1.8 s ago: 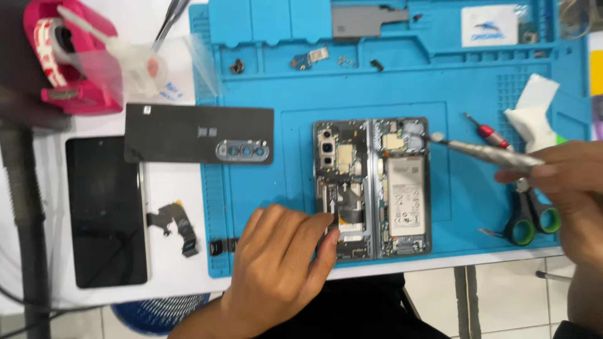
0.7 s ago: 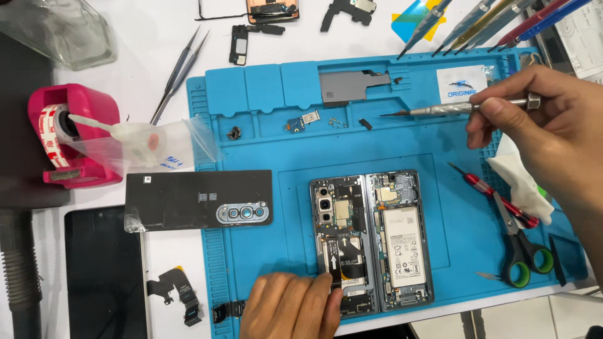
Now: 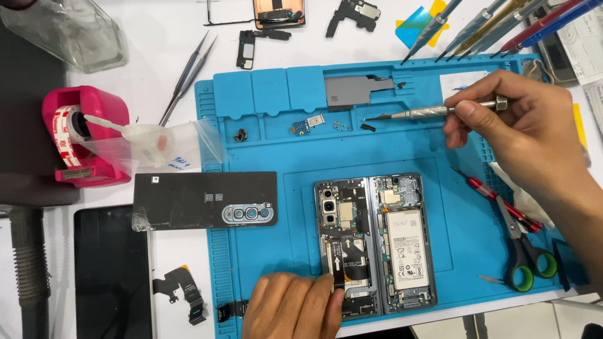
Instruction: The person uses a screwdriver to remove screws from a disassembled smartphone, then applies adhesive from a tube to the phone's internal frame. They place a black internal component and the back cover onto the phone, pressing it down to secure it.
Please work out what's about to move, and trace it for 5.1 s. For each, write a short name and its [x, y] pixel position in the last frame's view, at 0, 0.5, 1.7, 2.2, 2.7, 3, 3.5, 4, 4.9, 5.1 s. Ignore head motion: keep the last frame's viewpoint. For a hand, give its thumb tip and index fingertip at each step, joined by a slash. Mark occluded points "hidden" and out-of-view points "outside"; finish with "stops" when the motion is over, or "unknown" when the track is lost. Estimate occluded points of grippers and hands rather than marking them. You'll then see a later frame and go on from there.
silver precision screwdriver: [435, 112] [473, 197] [459, 315] outside outside [437, 336] [468, 200] [409, 230] [396, 218] [402, 216]
left hand: [339, 291]/[332, 283] [322, 310]/[320, 286] outside outside outside outside outside outside outside outside
right hand: [457, 107]/[452, 106] [507, 188]/[490, 185] [506, 323]/[493, 314] outside/[458, 332] outside/[448, 318] outside/[437, 312] [492, 205]/[475, 193] [422, 243]/[414, 231] [402, 230]/[467, 220] [414, 221]/[413, 195]

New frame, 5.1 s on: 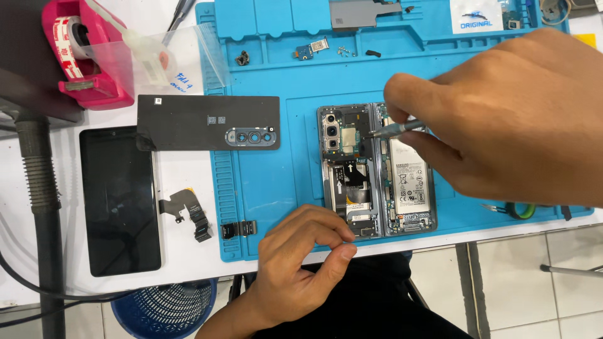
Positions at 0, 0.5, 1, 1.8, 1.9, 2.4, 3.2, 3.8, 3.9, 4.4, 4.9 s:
silver precision screwdriver: [403, 128] [408, 124] [403, 126] [400, 127] [401, 125] [397, 129] [436, 233] [431, 238] [426, 236] [466, 91] [385, 103]
left hand: [350, 245]/[339, 252] [352, 244]/[339, 252] [354, 243]/[343, 252] [352, 242]/[343, 252] [351, 244]/[344, 251] [354, 245]/[346, 252] [341, 241]/[331, 240] [343, 243]/[333, 240] [347, 246]/[336, 236] [347, 236]/[352, 210] [350, 238]/[354, 221]
right hand: [415, 132]/[415, 105] [395, 142]/[459, 117] [420, 125]/[414, 108] [405, 152]/[397, 98] [410, 132]/[418, 107] [400, 141]/[428, 114] [447, 249]/[433, 224] [443, 255]/[427, 225] [451, 249]/[435, 232] [493, 95]/[484, 77] [402, 108]/[387, 105]

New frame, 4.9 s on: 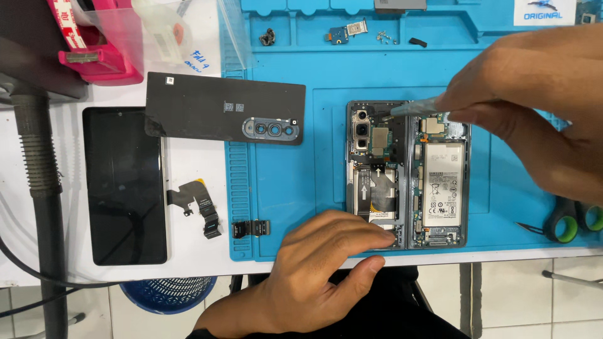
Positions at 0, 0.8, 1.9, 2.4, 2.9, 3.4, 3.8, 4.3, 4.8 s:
silver precision screwdriver: [435, 105] [451, 116] [392, 109] [407, 100] stops
left hand: [380, 260]/[385, 239] [392, 273]/[388, 269] [390, 279]/[383, 279] stops
right hand: [458, 114]/[437, 107] [461, 123]/[449, 116] [405, 103]/[414, 102] [406, 104]/[449, 88] [415, 118]/[408, 72] [391, 141]/[413, 77] [399, 135]/[398, 70] [399, 127]/[396, 71] [410, 113]/[427, 96]

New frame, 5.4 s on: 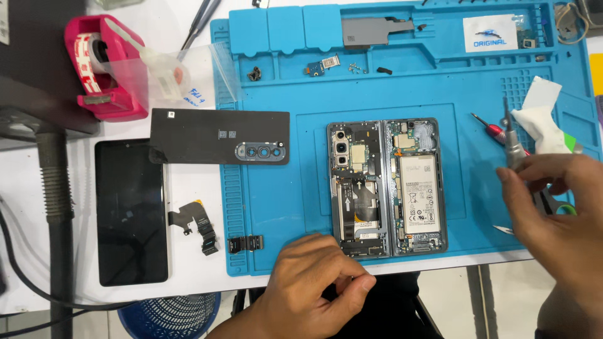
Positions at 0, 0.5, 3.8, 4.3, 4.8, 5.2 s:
silver precision screwdriver: [514, 153] [466, 156] [463, 165] stops
yellow T-7000 glue tube: hidden hidden outside outside outside [479, 274]
white glue cap with pin: hidden hidden outside outside outside [555, 293]
left hand: [372, 275]/[358, 285] [381, 274]/[371, 279] unknown
right hand: [501, 181]/[524, 168] [469, 175]/[480, 183] outside outside outside [597, 324]/[531, 300]

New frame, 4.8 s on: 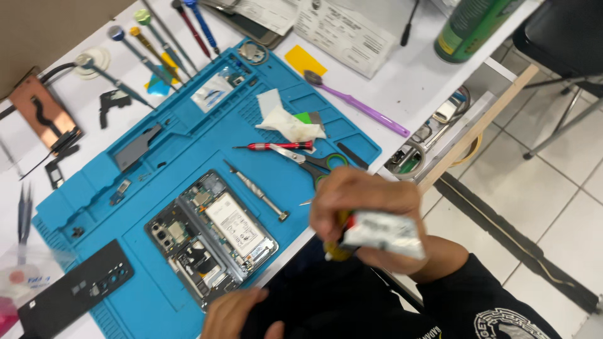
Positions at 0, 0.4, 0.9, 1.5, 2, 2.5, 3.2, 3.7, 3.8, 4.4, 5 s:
yellow T-7000 glue tube: [367, 233] [198, 289] [159, 304] [239, 200] [176, 283] [167, 289] [160, 295] stops
white glue cap with pin: [428, 165] [350, 228] [215, 337] outside [158, 285] [168, 296] stops
left hand: [281, 320]/[260, 290] [196, 319]/[220, 308] outside outside [141, 297]/[128, 291] [142, 338]/[137, 323] outside/[160, 324] stops
right hand: [359, 252]/[327, 201] [118, 322]/[112, 324] [94, 311]/outside [228, 136]/[233, 167] [155, 251]/[178, 267] [157, 270]/[164, 279] [145, 281]/[160, 285] [148, 281]/[166, 282] [145, 284]/[165, 285] [141, 284]/[165, 288] [145, 281]/[170, 285]

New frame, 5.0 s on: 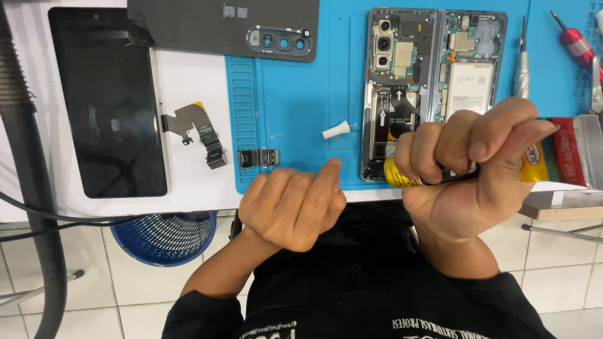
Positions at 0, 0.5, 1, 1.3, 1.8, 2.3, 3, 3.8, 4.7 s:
yellow T-7000 glue tube: [490, 163] [490, 166] [507, 170] [520, 171] [534, 176] [543, 179] [542, 145] [546, 117] [548, 60]
left hand: [324, 185]/[336, 160] [330, 189]/[336, 159] [333, 190]/[338, 159] [336, 191]/[338, 160] [338, 189]/[338, 160] [338, 189]/[338, 159] [334, 191]/[337, 160] [335, 195]/[335, 163] [335, 199]/[335, 169]
right hand: [540, 132]/[481, 151] [538, 137]/[481, 158] [565, 145]/[504, 160] [585, 146]/[520, 161] outside/[538, 163] outside/[560, 166] [586, 93]/[525, 135] [565, 62]/[517, 112] outside/[517, 52]

